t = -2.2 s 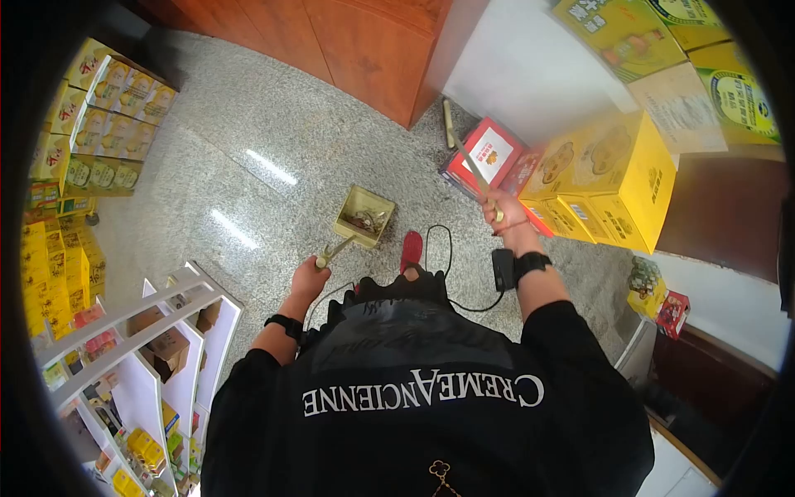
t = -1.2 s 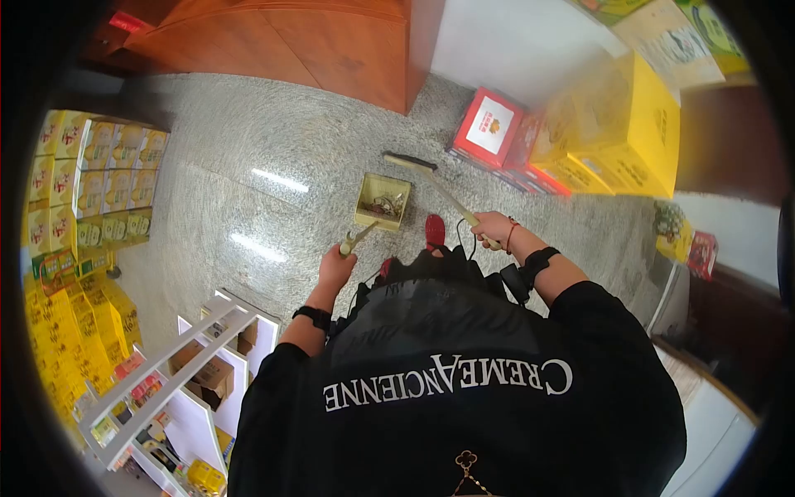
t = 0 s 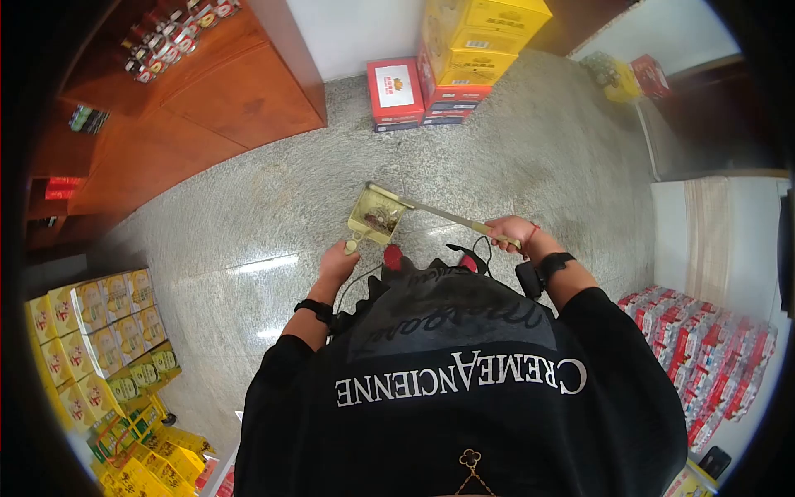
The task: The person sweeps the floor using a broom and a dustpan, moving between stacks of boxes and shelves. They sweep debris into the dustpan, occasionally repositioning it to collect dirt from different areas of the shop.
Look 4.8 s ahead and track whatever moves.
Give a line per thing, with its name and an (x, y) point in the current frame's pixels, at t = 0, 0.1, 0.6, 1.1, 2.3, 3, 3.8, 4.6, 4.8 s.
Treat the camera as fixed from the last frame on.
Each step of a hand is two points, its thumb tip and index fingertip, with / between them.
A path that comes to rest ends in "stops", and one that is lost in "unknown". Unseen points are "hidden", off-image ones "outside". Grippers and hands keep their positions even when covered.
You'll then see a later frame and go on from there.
pale yellow long-handled dustpan: (374, 217) (386, 216) (453, 212) (511, 202) (582, 146) (621, 187) (640, 237) (659, 234) (663, 237)
pale yellow broom: (445, 215) (458, 218) (558, 206) (565, 225) (615, 183) (641, 230) (658, 288) (674, 277) (676, 279)
left hand: (357, 254)/(348, 252) (365, 251)/(356, 249) (428, 241)/(417, 240) (492, 220)/(480, 218) (569, 155)/(559, 151) (610, 190)/(604, 185) (634, 229)/(629, 224) (653, 231)/(649, 226) (657, 236)/(653, 231)
right hand: (490, 237)/(482, 228) (507, 245)/(499, 235) (562, 237)/(564, 237) (593, 257)/(584, 247) (639, 221)/(631, 215) (648, 258)/(642, 255) (656, 311)/(651, 308) (675, 305)/(670, 302) (673, 299)/(671, 298)

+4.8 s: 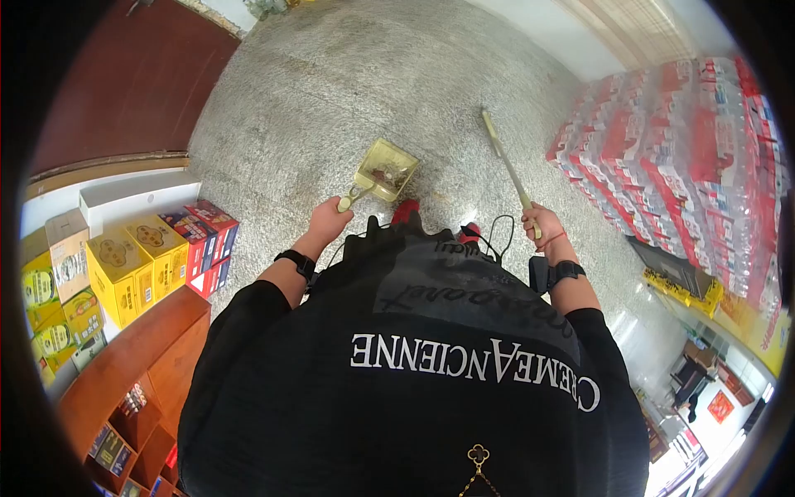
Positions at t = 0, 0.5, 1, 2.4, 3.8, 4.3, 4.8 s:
pale yellow long-handled dustpan: (385, 173) (452, 170) (496, 208) (538, 283) (605, 307) (598, 322) (604, 329)
pale yellow broom: (509, 168) (530, 182) (582, 166) (601, 255) (640, 308) (652, 297) (632, 330)
left hand: (350, 212)/(341, 210) (423, 208)/(414, 205) (472, 252)/(458, 247) (516, 322)/(507, 318) (585, 337)/(579, 335) (579, 354)/(573, 350) (584, 359)/(580, 357)
right hand: (524, 213)/(523, 207) (580, 221)/(570, 215) (599, 197)/(596, 191) (608, 279)/(608, 275) (652, 322)/(647, 314) (652, 317)/(649, 308) (640, 344)/(636, 336)

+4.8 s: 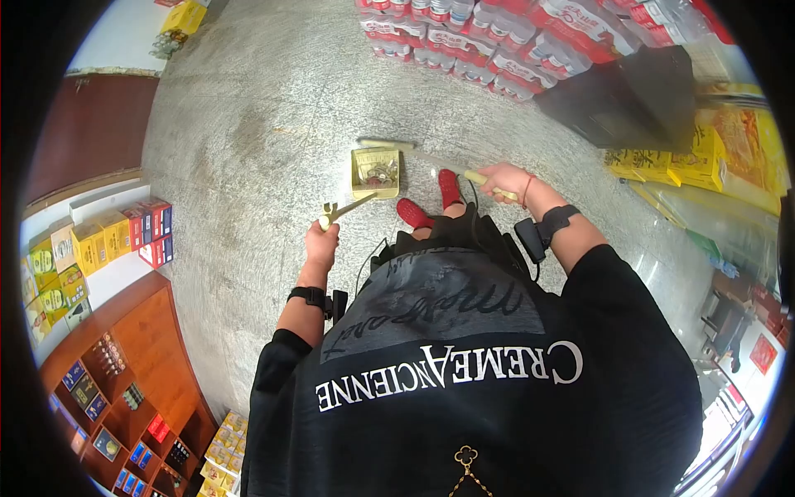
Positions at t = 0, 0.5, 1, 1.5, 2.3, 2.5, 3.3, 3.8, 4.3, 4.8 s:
pale yellow long-handled dustpan: (375, 175) (416, 169) (490, 168) (510, 178) (521, 230) (526, 237) (594, 251) (595, 268) (576, 307) (577, 334)
pale yellow broom: (437, 162) (528, 133) (555, 152) (599, 151) (590, 230) (612, 223) (639, 234) (652, 219) (608, 229) (608, 301)
left hand: (336, 225)/(333, 224) (384, 226)/(378, 225) (453, 225)/(445, 225) (480, 231)/(473, 230) (498, 276)/(493, 275) (500, 285)/(494, 284) (573, 295)/(566, 293) (582, 319)/(574, 316) (575, 348)/(567, 347) (584, 358)/(577, 359)
right hand: (486, 188)/(475, 178) (558, 176)/(549, 163) (580, 191)/(570, 182) (621, 191)/(613, 180) (621, 260)/(607, 243) (632, 263)/(623, 243) (653, 262)/(644, 248) (673, 239)/(665, 229) (633, 243)/(624, 237) (646, 284)/(632, 276)

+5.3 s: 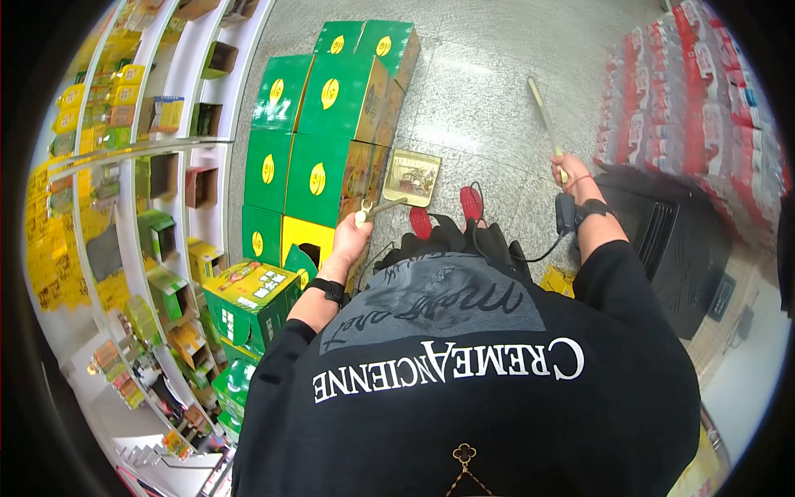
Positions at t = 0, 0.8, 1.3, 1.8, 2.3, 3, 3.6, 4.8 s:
pale yellow long-handled dustpan: (411, 180) (403, 193) (385, 237) (360, 298) (359, 315) (361, 316) (410, 311) (504, 355)
pale yellow broom: (547, 124) (465, 156) (444, 133) (416, 271) (411, 262) (443, 275) (484, 301) (536, 382)
left hand: (369, 225)/(364, 223) (391, 259)/(386, 259) (382, 300)/(377, 298) (367, 330)/(362, 327) (361, 344)/(357, 340) (363, 344)/(359, 339) (395, 340)/(390, 333) (462, 373)/(457, 364)
right hand: (550, 157)/(554, 158) (536, 172)/(522, 156) (489, 168)/(481, 149) (494, 302)/(480, 277) (448, 294)/(446, 276) (486, 319)/(491, 293) (504, 340)/(509, 320) (544, 410)/(546, 394)

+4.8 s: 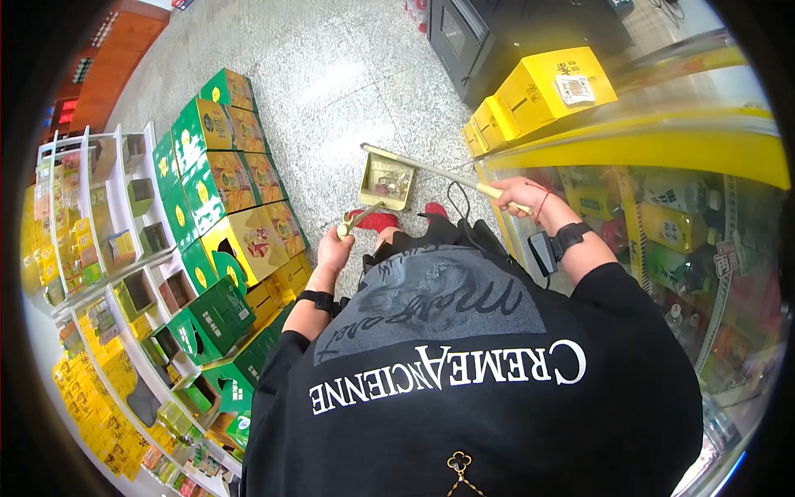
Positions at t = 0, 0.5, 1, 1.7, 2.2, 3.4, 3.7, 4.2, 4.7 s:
pale yellow long-handled dustpan: (386, 184) (400, 208) (378, 238) (366, 280) (377, 285) (429, 368) (430, 376) (405, 395) (389, 423)
pale yellow broom: (441, 174) (472, 157) (425, 249) (439, 283) (458, 300) (494, 345) (469, 373) (479, 350) (418, 409)
left hand: (350, 235)/(344, 231) (352, 257)/(348, 253) (344, 280)/(339, 275) (333, 314)/(331, 307) (346, 320)/(341, 311) (425, 383)/(418, 376) (428, 394)/(420, 386) (404, 415)/(399, 411) (397, 436)/(393, 432)
right hand: (498, 203)/(486, 187) (488, 199)/(485, 191) (475, 291)/(468, 266) (455, 319)/(455, 310) (481, 349)/(482, 325) (517, 374)/(515, 357) (516, 394)/(511, 376) (503, 370)/(501, 358) (466, 425)/(461, 407)

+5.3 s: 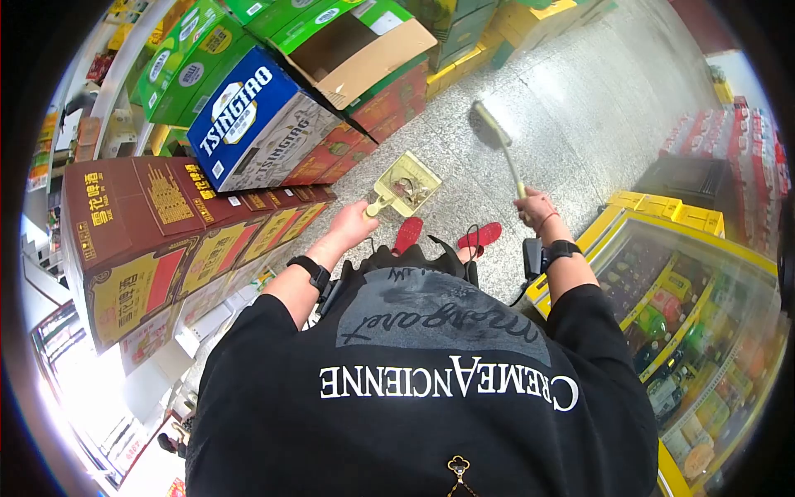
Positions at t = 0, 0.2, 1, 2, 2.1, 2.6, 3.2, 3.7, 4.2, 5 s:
pale yellow long-handled dustpan: (406, 186) (395, 186) (382, 197) (371, 283) (368, 290) (362, 297) (307, 322) (287, 326) (287, 330) (336, 366)
pale yellow broom: (508, 157) (468, 182) (455, 196) (500, 314) (487, 316) (415, 322) (381, 304) (333, 332) (325, 328) (415, 393)
left hand: (377, 220)/(369, 214) (362, 227)/(358, 220) (357, 233)/(352, 225) (341, 291)/(335, 279) (338, 301)/(331, 289) (330, 319)/(325, 309) (279, 338)/(277, 329) (266, 350)/(263, 342) (262, 354)/(259, 347) (301, 375)/(299, 364)
right hand: (515, 202)/(514, 194) (493, 245)/(495, 219) (470, 248)/(473, 232) (496, 348)/(500, 343) (483, 349)/(488, 343) (455, 369)/(454, 348) (399, 342)/(400, 339) (364, 384)/(367, 364) (344, 369)/(344, 353) (399, 413)/(404, 407)

